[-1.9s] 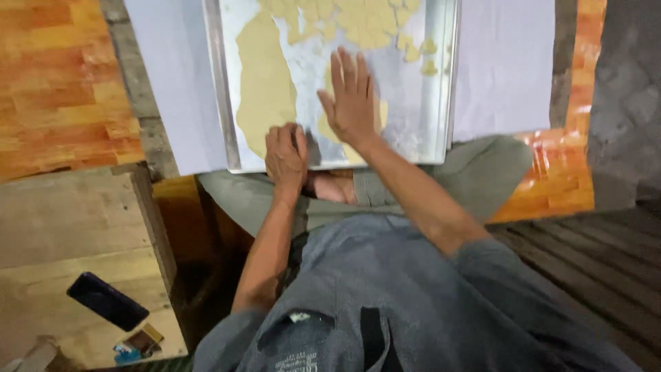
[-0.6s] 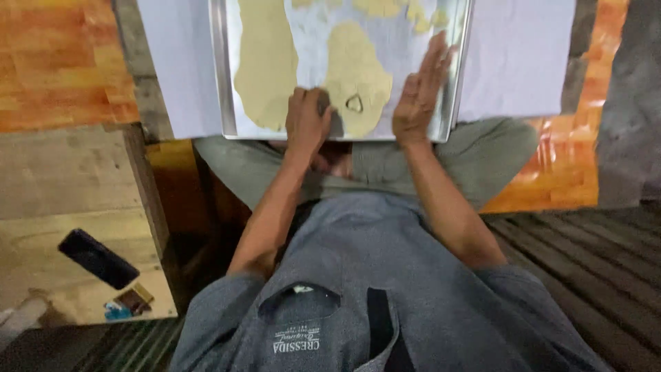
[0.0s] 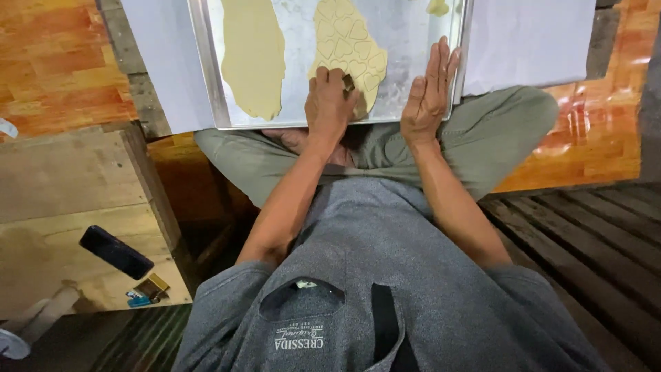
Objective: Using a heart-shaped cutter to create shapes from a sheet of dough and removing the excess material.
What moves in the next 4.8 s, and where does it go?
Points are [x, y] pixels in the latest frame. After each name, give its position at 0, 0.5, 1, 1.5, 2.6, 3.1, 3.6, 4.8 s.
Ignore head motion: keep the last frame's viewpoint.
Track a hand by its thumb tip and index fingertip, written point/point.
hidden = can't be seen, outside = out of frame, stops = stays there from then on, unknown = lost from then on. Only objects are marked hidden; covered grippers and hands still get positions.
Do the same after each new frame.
heart-shaped metal cutter: [348, 83] [337, 83] [344, 104] stops
left hand: [355, 94]/[343, 77] [343, 92]/[331, 77] [334, 113]/[349, 95] [328, 115]/[335, 90] [339, 117]/[347, 93] [335, 117]/[355, 98] [311, 104]/[313, 89] [298, 94]/[294, 79]
right hand: [420, 78]/[433, 46] [423, 76]/[432, 47] [419, 77]/[426, 49] [417, 74]/[422, 47] [415, 70]/[421, 42] [414, 70]/[417, 43] [398, 62]/[407, 28] [302, 69]/[303, 31]

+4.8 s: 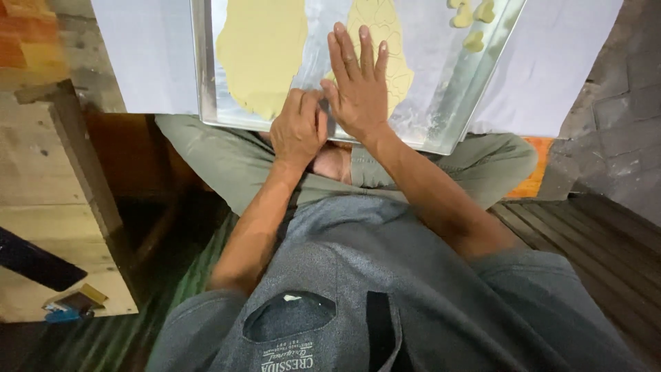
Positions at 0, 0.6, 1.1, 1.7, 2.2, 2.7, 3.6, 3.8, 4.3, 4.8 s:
heart-shaped metal cutter: [366, 126] [366, 126] [360, 122] [379, 126] [380, 129] [383, 126] [380, 118] stops
left hand: [319, 108]/[319, 93] [345, 127]/[346, 105] [361, 127]/[349, 111] [360, 135]/[382, 115] [358, 131]/[381, 109] [366, 119]/[375, 106] [367, 132]/[380, 106] [367, 130]/[380, 105] [344, 114]/[354, 90] [323, 115]/[327, 99]
right hand: [321, 77]/[331, 36] [439, 99]/[471, 68] [445, 126]/[468, 98] [454, 129]/[474, 101] [459, 131]/[477, 103] [454, 127]/[473, 101] [452, 124]/[469, 99] [451, 124]/[469, 99] [454, 123]/[471, 96] [445, 90]/[452, 62]

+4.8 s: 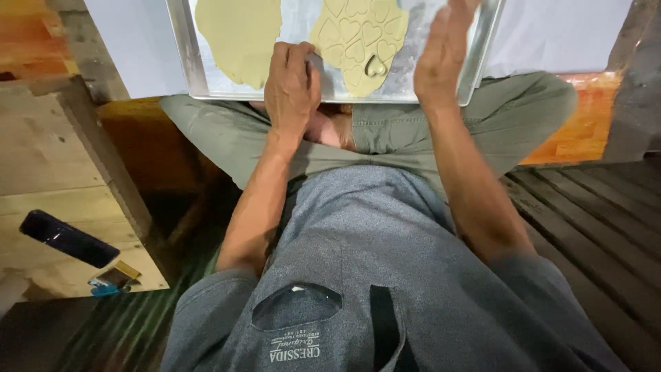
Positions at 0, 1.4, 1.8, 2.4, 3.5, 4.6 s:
left hand: [310, 66]/[310, 46] [359, 86]/[365, 48] [317, 70]/[316, 40] [318, 59]/[318, 30] [361, 76]/[372, 51] [353, 67]/[380, 54]

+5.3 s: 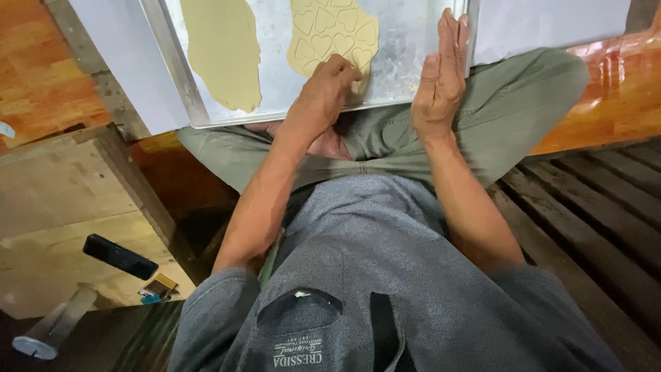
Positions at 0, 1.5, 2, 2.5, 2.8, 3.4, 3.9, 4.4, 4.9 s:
heart-shaped metal cutter: [352, 90] [347, 94] [347, 93] [349, 93] hidden hidden hidden [350, 103] [385, 89]
left hand: [336, 99]/[359, 79] [335, 99]/[336, 94] [336, 98]/[335, 94] [335, 99]/[334, 95] [311, 97]/[309, 91] [318, 100]/[313, 105] [314, 103]/[312, 107] [344, 100]/[339, 100] [357, 92]/[350, 95]
right hand: [432, 57]/[441, 20] [358, 93]/[358, 84] [359, 91]/[359, 85] [357, 79]/[359, 75] [304, 73]/[303, 23] [303, 78]/[295, 31] [311, 81]/[297, 35] [416, 55]/[436, 3] [562, 60]/[590, 21]

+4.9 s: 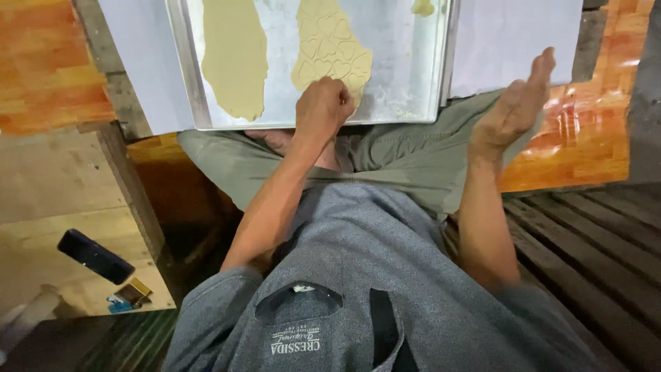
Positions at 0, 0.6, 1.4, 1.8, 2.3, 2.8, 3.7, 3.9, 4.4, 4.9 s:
heart-shaped metal cutter: [375, 103] [411, 92] stops
thin scrap of yellow dough: hidden hidden hidden hidden hidden hidden [342, 4] [339, 12] [358, 13] [333, 61]
left hand: [350, 103]/[343, 105] [343, 33]/[338, 9] outside [329, 4]/outside [328, 8]/[330, 4] [329, 7]/[328, 8] [340, 13]/outside [341, 21]/[340, 1] [362, 16]/[360, 19] [348, 57]/[345, 61]
right hand: [521, 84]/[541, 55] [457, 37]/[497, 26] [463, 33]/[498, 20] [462, 35]/[497, 22] [461, 40]/[495, 28] [461, 41]/[492, 26] [460, 40]/[490, 26] stops

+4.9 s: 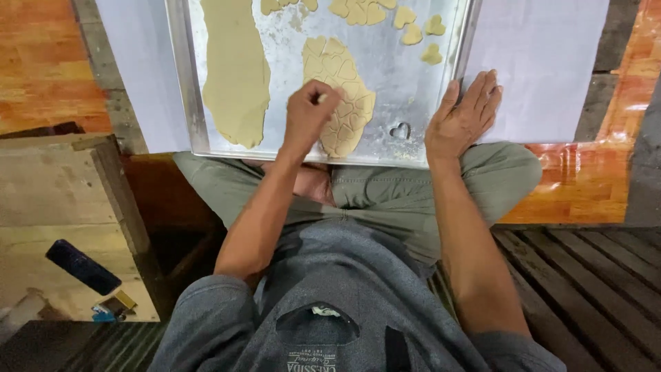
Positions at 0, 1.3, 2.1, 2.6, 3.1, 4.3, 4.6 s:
thin scrap of yellow dough: [322, 98] hidden hidden hidden hidden [302, 60] [306, 61]
left hand: [337, 96]/[335, 98] [307, 54]/[308, 56] [310, 55]/[311, 58] [308, 57]/[307, 55] [312, 60]/[309, 55] [305, 66]/[304, 60] [312, 67]/[309, 51]

